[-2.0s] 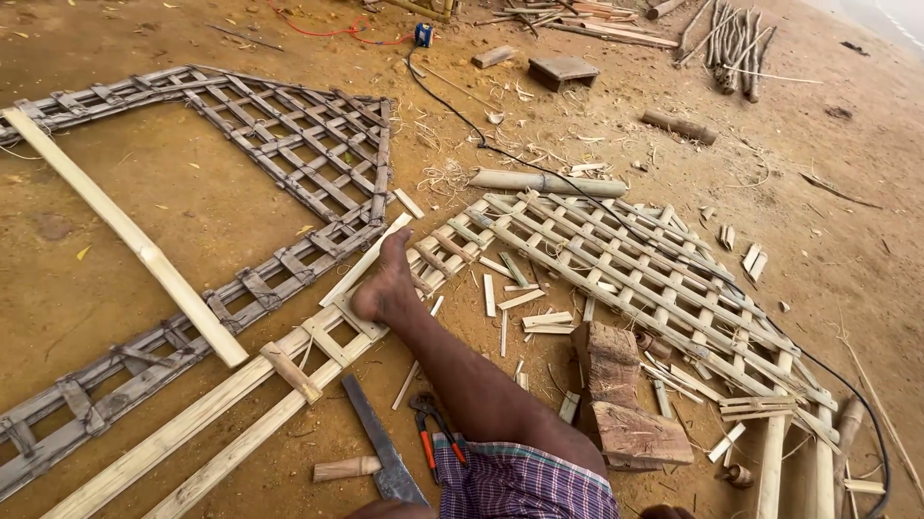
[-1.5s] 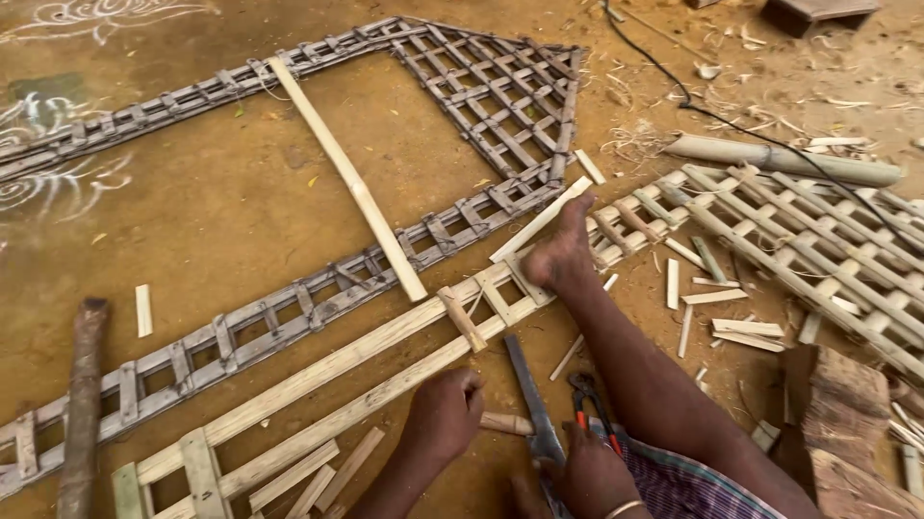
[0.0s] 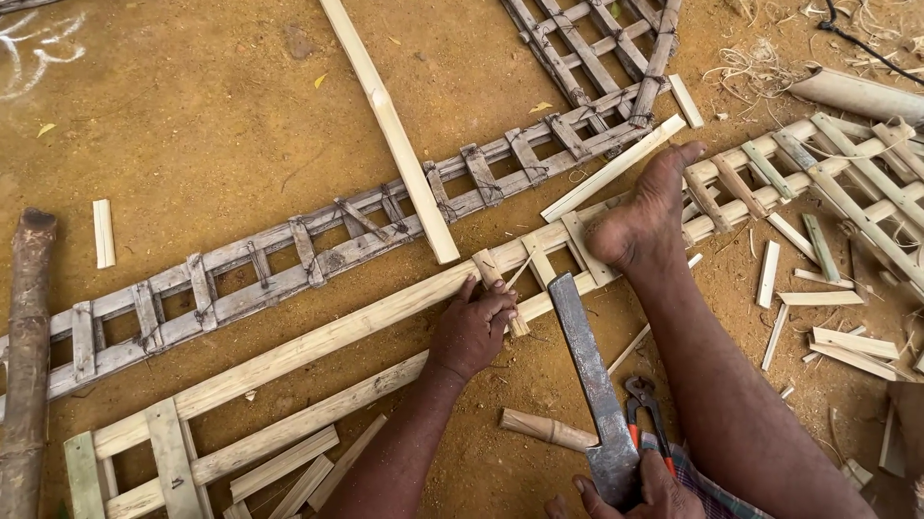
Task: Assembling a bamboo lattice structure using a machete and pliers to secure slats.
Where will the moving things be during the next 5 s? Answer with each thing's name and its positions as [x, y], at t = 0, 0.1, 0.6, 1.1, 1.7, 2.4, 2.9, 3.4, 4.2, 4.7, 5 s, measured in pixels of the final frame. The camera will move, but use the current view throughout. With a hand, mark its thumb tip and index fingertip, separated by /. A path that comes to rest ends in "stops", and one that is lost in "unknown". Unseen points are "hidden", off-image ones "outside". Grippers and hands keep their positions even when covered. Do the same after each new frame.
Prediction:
steel machete: [603, 408] [597, 417] [600, 422] [608, 413] [598, 409] [674, 387] [580, 404] [631, 390] [651, 395] [580, 407] [591, 429]
short tan bamboo slat: [500, 291] [500, 294] [505, 297] [505, 299] [503, 305] [512, 308] [510, 312] [512, 311] [509, 304] [508, 311] [508, 298]
left hand: [513, 312]/[513, 309] [513, 313]/[512, 309] [517, 315]/[521, 308] [486, 303]/[518, 291] [481, 301]/[516, 303] [495, 303]/[522, 307] [491, 301]/[519, 300] [498, 297]/[521, 302] [494, 296]/[517, 298] [493, 298]/[509, 290] [420, 386]/[410, 347]
right hand: [712, 149]/[648, 186] [713, 150]/[656, 178] [717, 153]/[654, 188] [714, 154]/[651, 192] [697, 153]/[635, 180] [697, 175]/[643, 204] [698, 148]/[649, 171] [659, 155]/[635, 172] [649, 152]/[672, 167] [705, 156]/[650, 182] [753, 170]/[658, 202]

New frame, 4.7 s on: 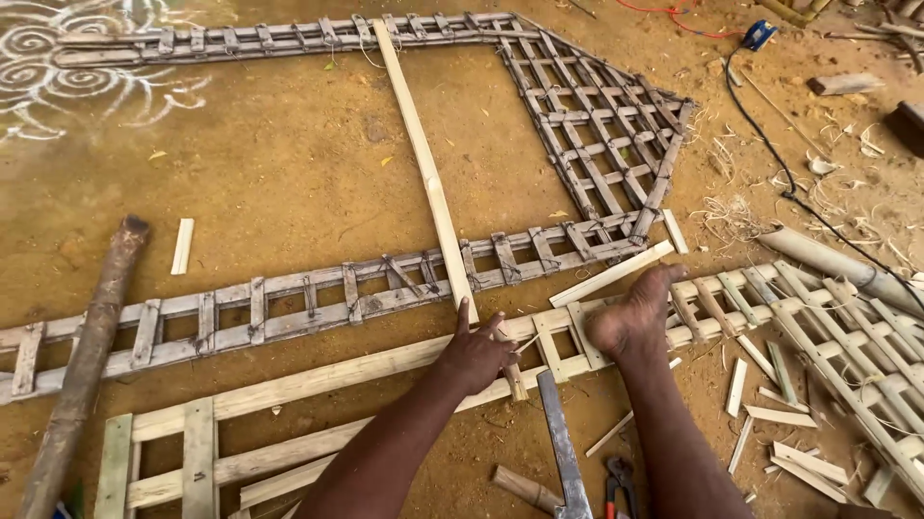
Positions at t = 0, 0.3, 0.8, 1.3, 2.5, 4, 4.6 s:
steel machete: [566, 461] [576, 476] [575, 506] [575, 506] [558, 446] [567, 445] [550, 402]
left hand: [499, 358]/[512, 354] [424, 425]/[419, 389] [376, 431]/[384, 408] outside [501, 314]/[498, 319] [507, 314]/[507, 319] [501, 322]/[504, 320]
right hand: [682, 270]/[641, 283] [713, 283]/[646, 297] [897, 485]/[817, 479] [635, 284]/[575, 300] [688, 258]/[640, 282] [692, 257]/[642, 283] [683, 256]/[642, 278]

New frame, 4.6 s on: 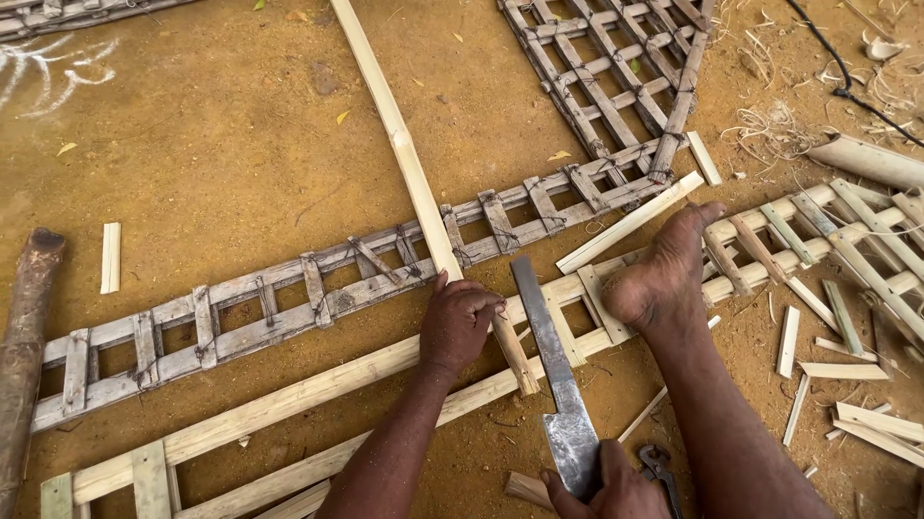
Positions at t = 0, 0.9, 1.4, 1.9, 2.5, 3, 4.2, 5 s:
steel machete: [564, 392] [536, 371] [578, 390] [520, 465] stops
orange-handled pliers: [658, 473] [658, 473] [658, 473] [639, 465] [657, 416] [574, 286] [573, 297] [571, 298]
left hand: [497, 304]/[501, 301] [444, 293]/[442, 240] [448, 294]/[448, 247] [438, 343]/[430, 300] [423, 394]/[375, 336] stops
right hand: [729, 206]/[669, 233] [713, 200]/[665, 222] [701, 201]/[656, 224] outside/[798, 301] [655, 366]/[621, 311] [559, 313]/[553, 307] [528, 308]/[557, 321] [517, 313]/[555, 324]

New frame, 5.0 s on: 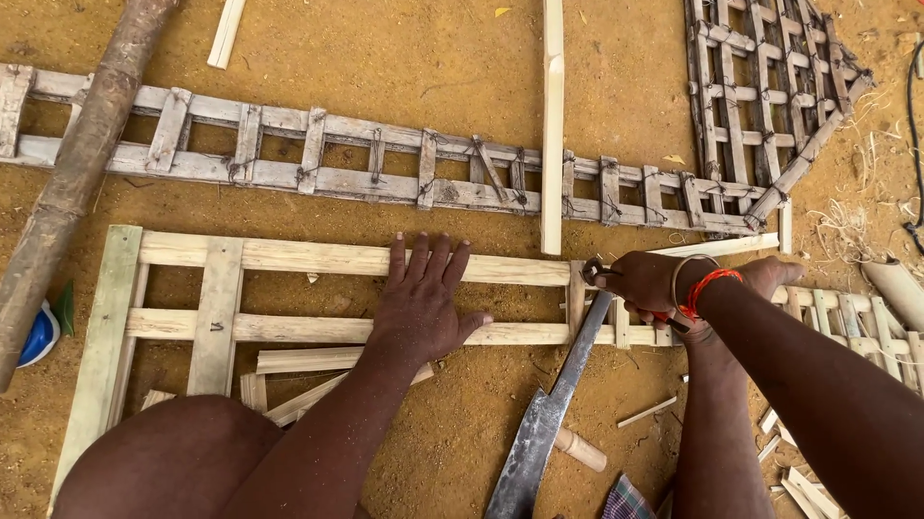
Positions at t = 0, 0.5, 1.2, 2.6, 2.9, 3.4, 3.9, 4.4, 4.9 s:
orange-handled pliers: [621, 288] [617, 307] [620, 293] [603, 287] [604, 296] [606, 280] [616, 273] [666, 261] [611, 286]
right hand: [596, 279]/[623, 304] [596, 294]/[614, 324] [597, 283]/[622, 305] [589, 290]/[610, 315] [592, 300]/[606, 314] [605, 291]/[624, 299] [610, 287]/[637, 282] [651, 278]/[665, 281] [642, 307]/[628, 306]

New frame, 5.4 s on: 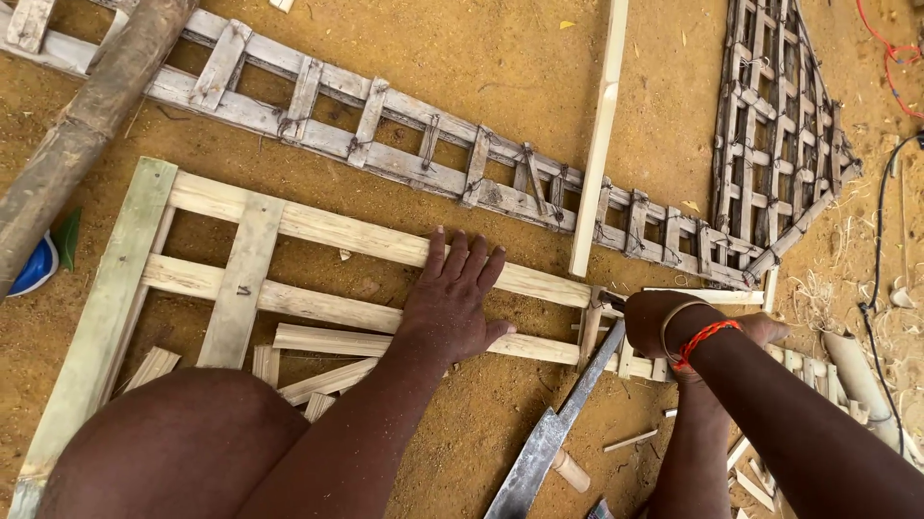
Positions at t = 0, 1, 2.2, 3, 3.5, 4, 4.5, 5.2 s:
orange-handled pliers: [615, 303] [620, 338] [604, 330] [620, 335] [612, 311] [612, 311] [621, 318] [617, 340]
right hand: [644, 343]/[654, 339] [608, 319]/[611, 353] [589, 321]/[590, 355] [596, 301]/[604, 340] [611, 333]/[609, 330] [621, 327]/[638, 339] [612, 317]/[628, 344] [592, 309]/[608, 349]

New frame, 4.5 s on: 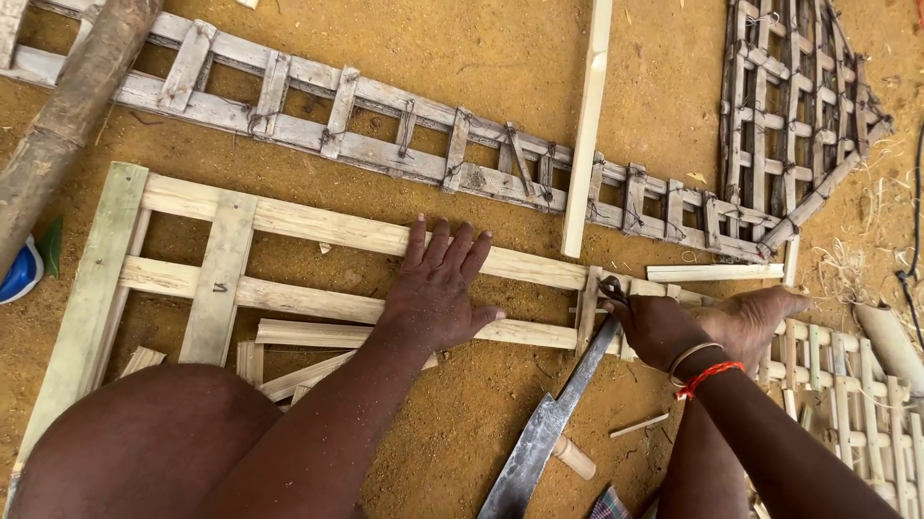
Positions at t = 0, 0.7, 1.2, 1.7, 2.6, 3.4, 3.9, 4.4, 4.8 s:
steel machete: [552, 415] [552, 415] [552, 415] [566, 409] [587, 435] [587, 435] [587, 435] [587, 435] [575, 439]
orange-handled pliers: [618, 297] [615, 319] [587, 312] [400, 454] stops
left hand: [499, 305]/[481, 230] [500, 309]/[482, 233] [499, 304]/[481, 227] [567, 297]/[588, 259] unknown
right hand: [610, 297]/[630, 325] [587, 290]/[605, 330] [571, 308]/[573, 331] [862, 327]/[760, 296] outside outside outside outside [811, 482]/[737, 443]

